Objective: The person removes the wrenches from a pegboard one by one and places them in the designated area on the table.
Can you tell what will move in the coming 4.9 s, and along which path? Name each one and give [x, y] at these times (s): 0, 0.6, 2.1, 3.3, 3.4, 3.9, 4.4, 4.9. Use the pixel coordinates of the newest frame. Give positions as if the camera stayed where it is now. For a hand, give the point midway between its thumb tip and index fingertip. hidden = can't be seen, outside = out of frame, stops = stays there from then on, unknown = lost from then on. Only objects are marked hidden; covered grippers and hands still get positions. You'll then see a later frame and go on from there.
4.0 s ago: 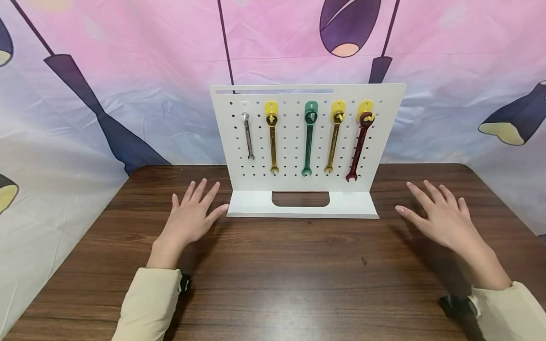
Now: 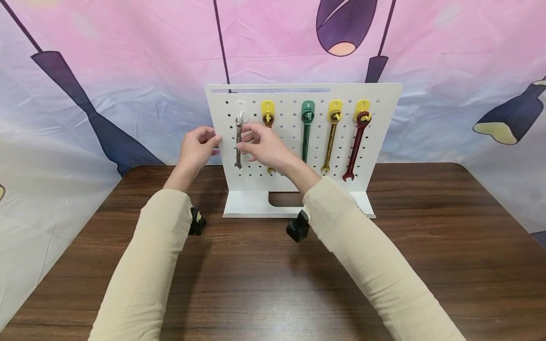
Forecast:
small silver wrench: [239, 142] [245, 150] [261, 154] [273, 221] [271, 227] [264, 240] [262, 243] [261, 243]
right hand: [230, 137] [235, 140] [253, 143] [267, 211] [265, 215] [257, 229] stops

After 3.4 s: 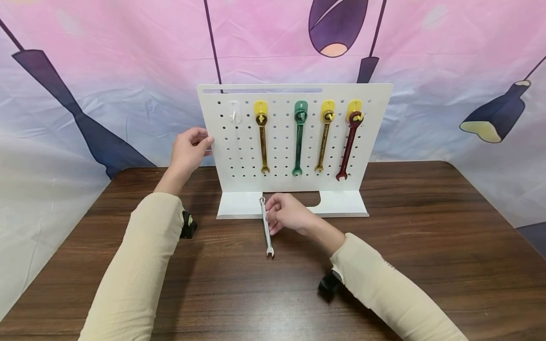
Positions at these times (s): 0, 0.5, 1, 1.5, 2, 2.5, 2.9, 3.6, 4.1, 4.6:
small silver wrench: [266, 227] [259, 240] [257, 244] [256, 244] [250, 245] stops
right hand: [259, 216] [251, 230] [251, 231] [251, 231] [253, 224] [257, 211] [263, 192] [264, 161] [260, 148] [259, 139]

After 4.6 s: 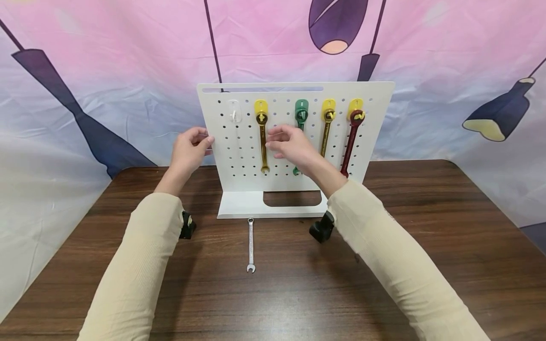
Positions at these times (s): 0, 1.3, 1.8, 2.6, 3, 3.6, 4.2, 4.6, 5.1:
gold wrench: [264, 144] [265, 155] [265, 156] [267, 161] [267, 161] [266, 158] [269, 160] [273, 168] [279, 193]
right hand: [259, 139] [256, 141] [256, 143] [257, 144] [256, 142] [256, 139] [258, 140] [264, 151] [272, 176]

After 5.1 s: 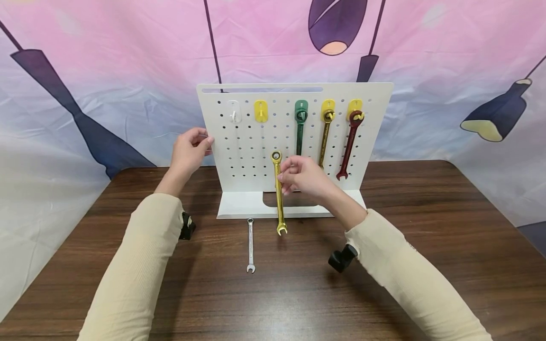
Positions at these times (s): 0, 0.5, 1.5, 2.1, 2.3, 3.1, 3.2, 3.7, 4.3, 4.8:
gold wrench: [279, 193] [281, 216] [276, 243] [273, 250] [273, 251] [270, 255] stops
right hand: [271, 176] [273, 198] [267, 225] [264, 232] [264, 234] [263, 236] [263, 236] [264, 236] [264, 232] [267, 219]

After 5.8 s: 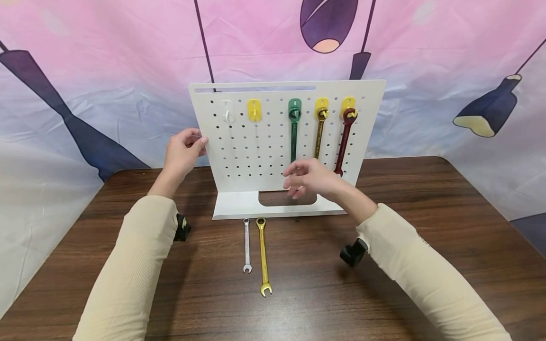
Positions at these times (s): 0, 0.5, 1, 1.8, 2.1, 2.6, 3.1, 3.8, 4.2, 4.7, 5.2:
green wrench: [293, 142] [293, 142] [293, 142] [293, 142] [293, 142] [292, 145] [294, 147] [294, 151] [296, 152] [298, 155] [299, 156]
right hand: [279, 180] [290, 156] [296, 141] [291, 134] [289, 133] [288, 133] [289, 135] [289, 136] [289, 142] stops

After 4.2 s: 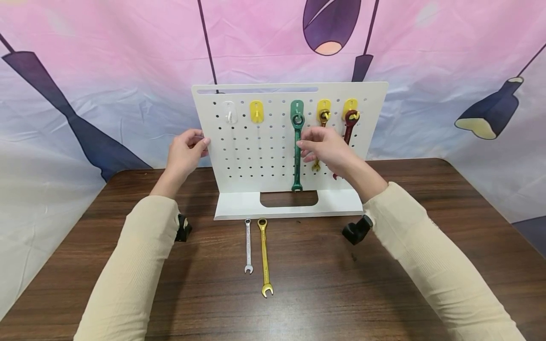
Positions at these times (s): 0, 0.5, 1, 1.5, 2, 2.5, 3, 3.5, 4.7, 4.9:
green wrench: [298, 153] [300, 156] [301, 157] [301, 157] [300, 155] [301, 156] [302, 159] [303, 174] [297, 216] [295, 220]
right hand: [291, 143] [294, 145] [295, 144] [294, 144] [294, 141] [295, 141] [296, 144] [296, 159] [289, 197] [288, 202]

